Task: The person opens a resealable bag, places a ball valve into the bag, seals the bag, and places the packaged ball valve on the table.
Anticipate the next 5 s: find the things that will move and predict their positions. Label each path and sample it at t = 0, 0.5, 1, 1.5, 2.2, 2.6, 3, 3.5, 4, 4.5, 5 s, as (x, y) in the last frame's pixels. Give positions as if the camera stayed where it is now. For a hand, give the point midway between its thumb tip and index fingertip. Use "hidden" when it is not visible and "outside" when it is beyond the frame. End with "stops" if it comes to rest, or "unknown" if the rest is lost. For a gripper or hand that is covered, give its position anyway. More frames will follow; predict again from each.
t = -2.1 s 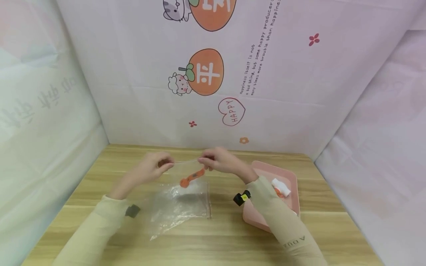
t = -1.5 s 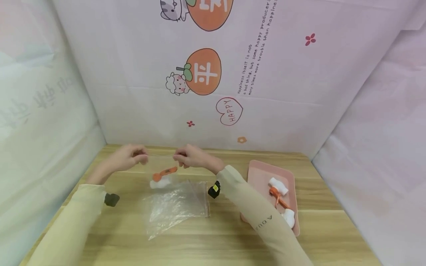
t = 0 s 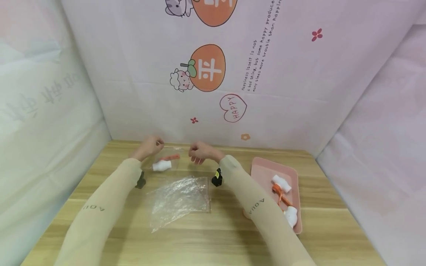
clear resealable bag: (181, 197) (181, 197) (181, 197) (181, 197) (181, 197) (186, 199) (190, 198) (195, 193) (197, 188) (195, 173) (194, 162)
left hand: (167, 145) (177, 150) (191, 156) (199, 170) (202, 183) (202, 185) (204, 187) (207, 179) (211, 173) stops
right hand: (193, 155) (199, 157) (201, 169) (209, 175) (215, 188) (210, 190) (209, 183) (208, 171) (209, 171) (209, 170) (212, 176)

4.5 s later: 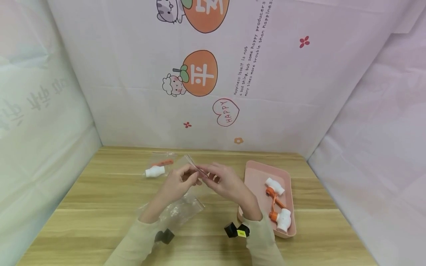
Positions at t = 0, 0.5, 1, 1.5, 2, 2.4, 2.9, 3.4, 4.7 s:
clear resealable bag: (187, 177) (186, 167) (200, 168) (191, 168) (204, 176) (203, 175) (204, 176) (206, 177) (208, 174)
left hand: (204, 175) (204, 175) (209, 184) (207, 186) (209, 195) (208, 197) (206, 196) (204, 195) (196, 186)
right hand: (202, 173) (206, 179) (208, 182) (208, 184) (211, 192) (212, 192) (217, 192) (220, 191) (227, 183)

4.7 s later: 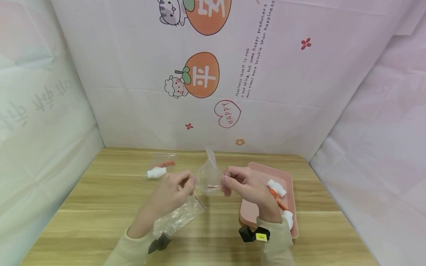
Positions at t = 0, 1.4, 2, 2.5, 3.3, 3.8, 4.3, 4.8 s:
clear resealable bag: (209, 175) (195, 172) (196, 169) (201, 172) (197, 173) (199, 175) (196, 175) (193, 177)
left hand: (197, 187) (200, 208) (191, 193) (194, 192) (199, 174) (203, 180) (201, 172) (203, 176)
right hand: (228, 184) (231, 162) (228, 164) (228, 165) (217, 170) (216, 170) (214, 172) (238, 179)

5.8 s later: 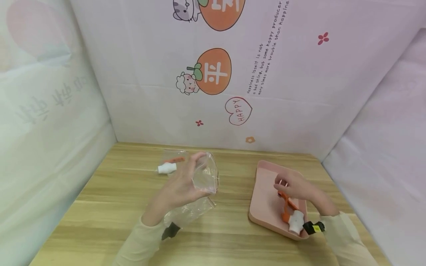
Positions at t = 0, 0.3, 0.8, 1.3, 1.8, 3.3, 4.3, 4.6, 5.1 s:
clear resealable bag: (203, 177) (202, 177) (202, 176) (201, 176) (203, 176) (203, 179) (206, 193) (205, 197) (204, 202)
white ball valve with orange handle: (294, 219) (294, 219) (294, 219) (293, 220) (293, 220) (279, 181) (248, 161) (237, 165) (214, 174)
left hand: (214, 174) (215, 174) (215, 173) (214, 173) (216, 174) (217, 175) (225, 180) stops
right hand: (278, 187) (283, 195) (285, 204) (284, 204) (286, 201) (291, 168) (263, 144) (253, 149) (234, 159)

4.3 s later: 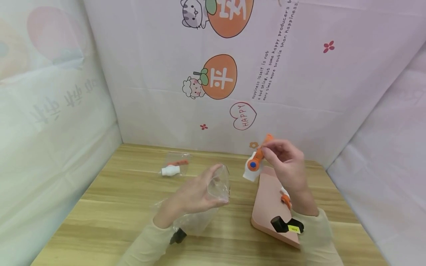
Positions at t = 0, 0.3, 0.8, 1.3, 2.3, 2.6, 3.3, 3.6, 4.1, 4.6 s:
clear resealable bag: (210, 196) (209, 200) (208, 204) (208, 205) (222, 202) (220, 201) (214, 214) (214, 207) (214, 202) (210, 197)
white ball valve with orange handle: (254, 164) (243, 167) (224, 176) (221, 178) (230, 184) (231, 185) (224, 194) (222, 197) (212, 205) (207, 202)
left hand: (229, 183) (231, 184) (230, 181) (230, 183) (232, 185) (231, 182) (230, 197) (229, 193) (221, 182) (216, 176)
right hand: (267, 149) (258, 153) (239, 163) (236, 168) (242, 175) (246, 180) (236, 191) (234, 189) (234, 190) (232, 196)

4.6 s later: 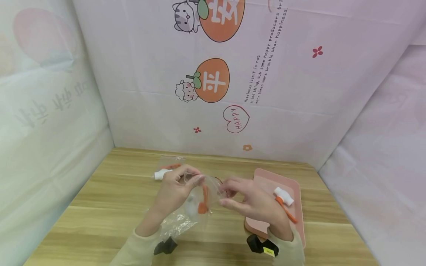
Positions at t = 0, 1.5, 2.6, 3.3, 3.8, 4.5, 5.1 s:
clear resealable bag: (202, 200) (213, 203) (204, 204) (207, 211) (212, 211) (208, 209) (206, 210)
white ball valve with orange handle: (198, 205) (207, 212) (191, 211) (204, 219) (212, 218) (206, 216) (202, 217)
left hand: (208, 179) (203, 184) (207, 184) (218, 191) (217, 195) stops
right hand: (224, 199) (243, 188) (231, 186) (221, 196) (223, 196) (222, 194) (218, 195)

